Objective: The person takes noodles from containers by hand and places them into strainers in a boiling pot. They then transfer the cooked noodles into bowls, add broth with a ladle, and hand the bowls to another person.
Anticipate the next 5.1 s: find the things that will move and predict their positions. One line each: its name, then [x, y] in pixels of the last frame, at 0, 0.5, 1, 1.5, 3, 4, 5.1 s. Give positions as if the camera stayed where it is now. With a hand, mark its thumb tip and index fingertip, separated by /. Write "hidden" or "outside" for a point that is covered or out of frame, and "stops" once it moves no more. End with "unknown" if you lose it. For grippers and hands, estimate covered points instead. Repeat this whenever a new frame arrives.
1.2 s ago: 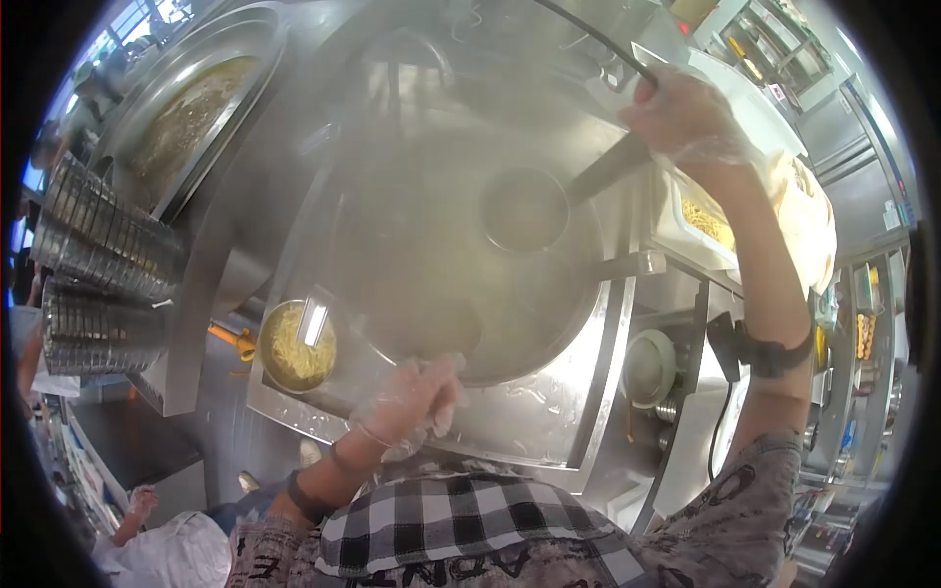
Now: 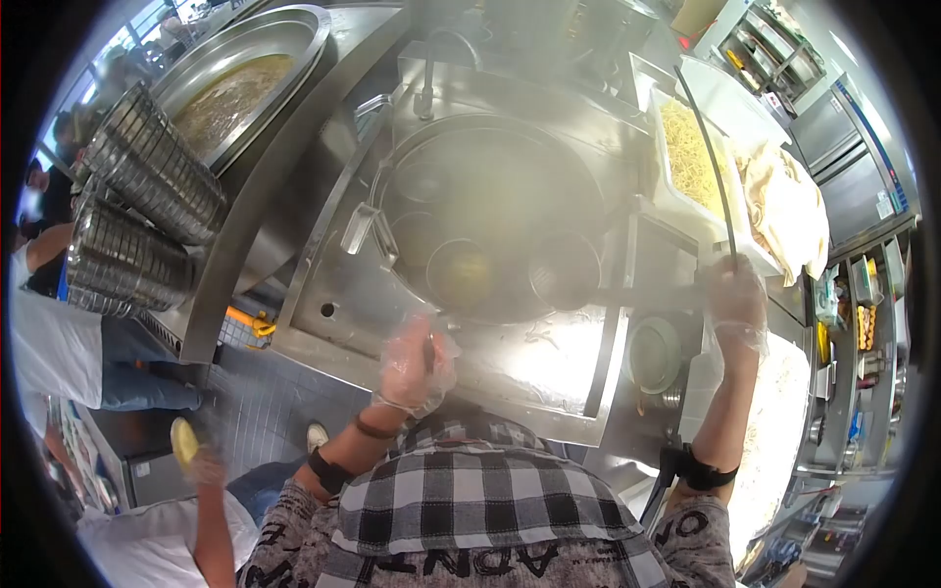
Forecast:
metal noodle strainer basket with handle: [460, 272] [466, 276] [477, 282] [474, 274] [471, 282] [455, 284] [467, 224]
metal noodle strainer basket with handle: [565, 269] [536, 274] stops
long dark chopsticks: [710, 162] [567, 182] [604, 205] hidden hidden [558, 392] [558, 392]
left hand: [435, 327]/[439, 335] [465, 367]/[459, 355] [485, 320]/[492, 358] [492, 346]/[494, 381] [295, 374]/[316, 353] [63, 251]/[73, 261] [354, 349]/[356, 331]
right hand: [714, 277]/[722, 272] [621, 288]/[617, 271] [605, 247]/[604, 242] [517, 294]/[518, 294] [485, 338]/[463, 335] [460, 386]/[450, 380] [457, 413]/[457, 399]

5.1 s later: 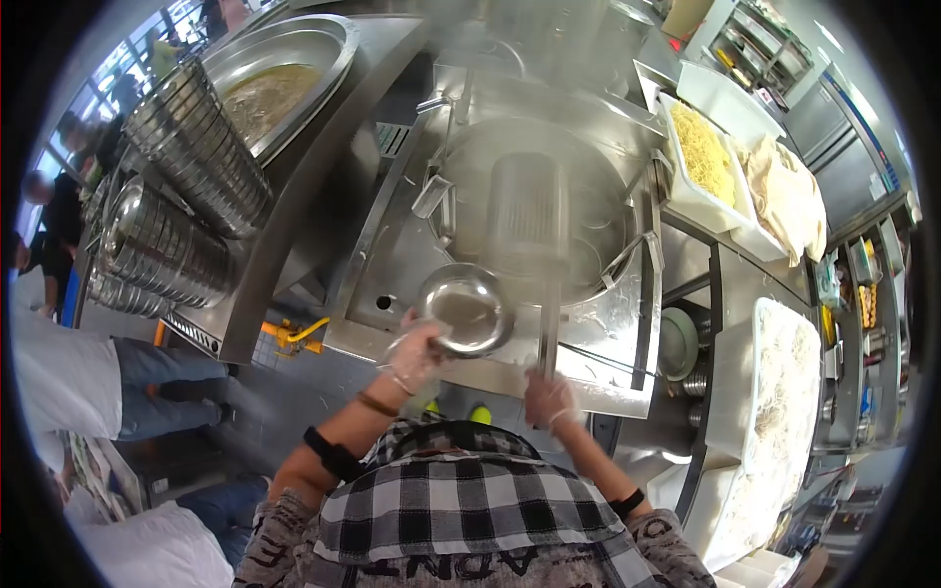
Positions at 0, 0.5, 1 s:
metal noodle strainer basket with handle: [526, 213] [517, 179] [542, 265]
stainless steel bowl: [465, 310] [487, 303] [327, 345]
left hand: [431, 330]/[425, 316] [463, 327]/[457, 296] [319, 397]/[325, 377]
right hand: [524, 390]/[523, 378] [543, 343]/[547, 346] [556, 323]/[546, 335]

